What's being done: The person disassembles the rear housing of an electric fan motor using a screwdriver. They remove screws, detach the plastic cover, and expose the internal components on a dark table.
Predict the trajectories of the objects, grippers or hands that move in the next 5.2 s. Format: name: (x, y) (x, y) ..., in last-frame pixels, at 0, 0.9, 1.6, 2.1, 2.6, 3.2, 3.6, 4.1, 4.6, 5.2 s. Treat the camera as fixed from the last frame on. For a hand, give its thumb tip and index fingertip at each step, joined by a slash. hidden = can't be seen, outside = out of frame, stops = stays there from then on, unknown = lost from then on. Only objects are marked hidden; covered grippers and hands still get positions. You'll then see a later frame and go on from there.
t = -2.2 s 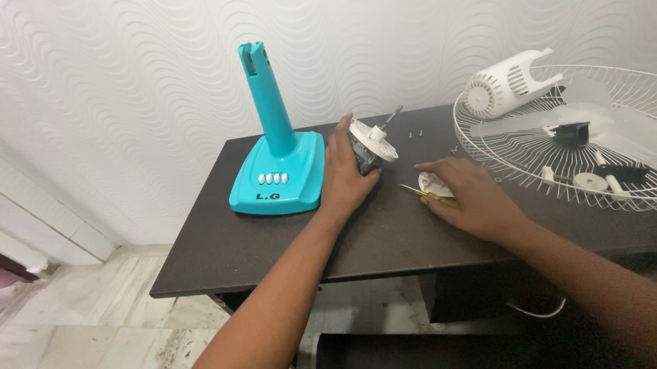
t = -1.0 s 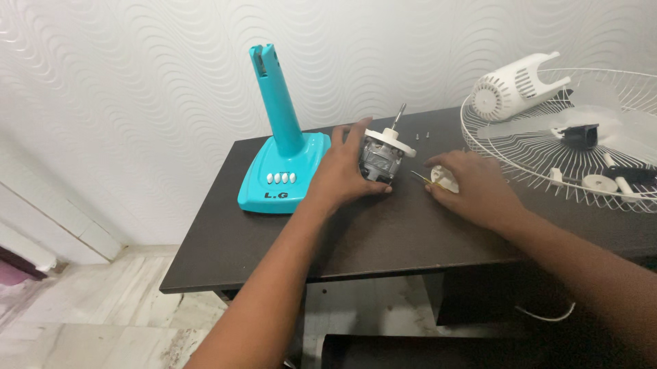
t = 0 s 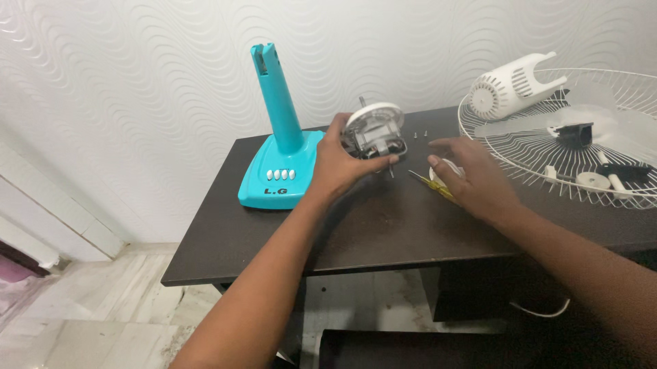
black plastic gearbox housing: (575, 134) (575, 134) (575, 134) (575, 134) (565, 110) (559, 117) (552, 117) (446, 100) (371, 91) (361, 124)
left hand: (393, 161)/(362, 125) (357, 112)/(379, 128) (391, 139)/(355, 114) (398, 154)/(359, 116) stops
right hand: (432, 162)/(435, 147) (398, 180)/(401, 128) (432, 157)/(430, 119) (574, 147)/(579, 119) (554, 125)/(571, 107) (583, 115)/(590, 110) (574, 118)/(570, 103) (470, 108)/(458, 98) (395, 103)/(392, 83) (396, 123)/(382, 108)

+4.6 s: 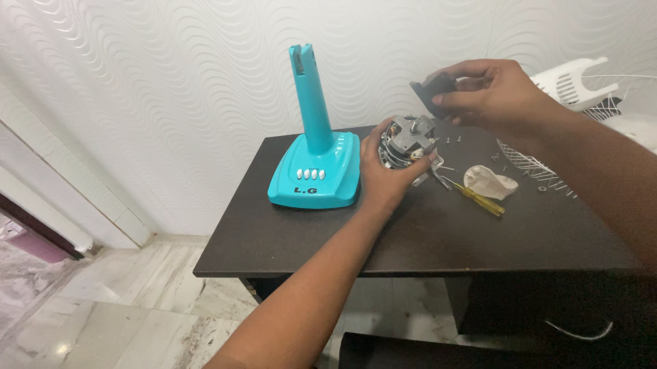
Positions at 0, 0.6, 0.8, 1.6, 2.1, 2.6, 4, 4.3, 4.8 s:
black plastic gearbox housing: (434, 94) (417, 128) (418, 128) (424, 127) (419, 133) (407, 129) stops
right hand: (437, 106)/(434, 85) (436, 127)/(422, 111) (435, 131)/(417, 114) (424, 147)/(425, 117) (438, 133)/(421, 103) (416, 142)/(410, 108) (415, 140)/(403, 112) (412, 144)/(401, 103) (476, 102)/(473, 80)

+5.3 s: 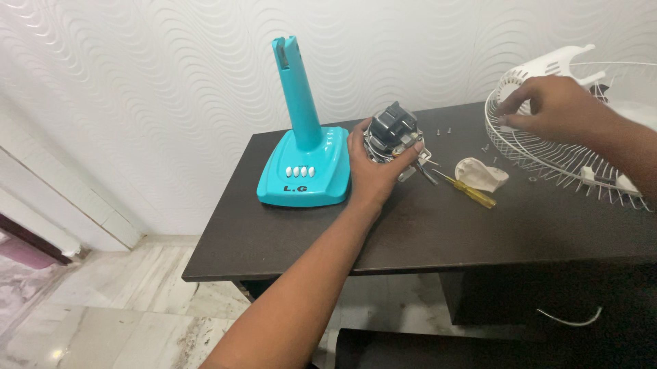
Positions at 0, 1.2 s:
right hand: (502, 125)/(502, 115) (460, 102)/(458, 92)

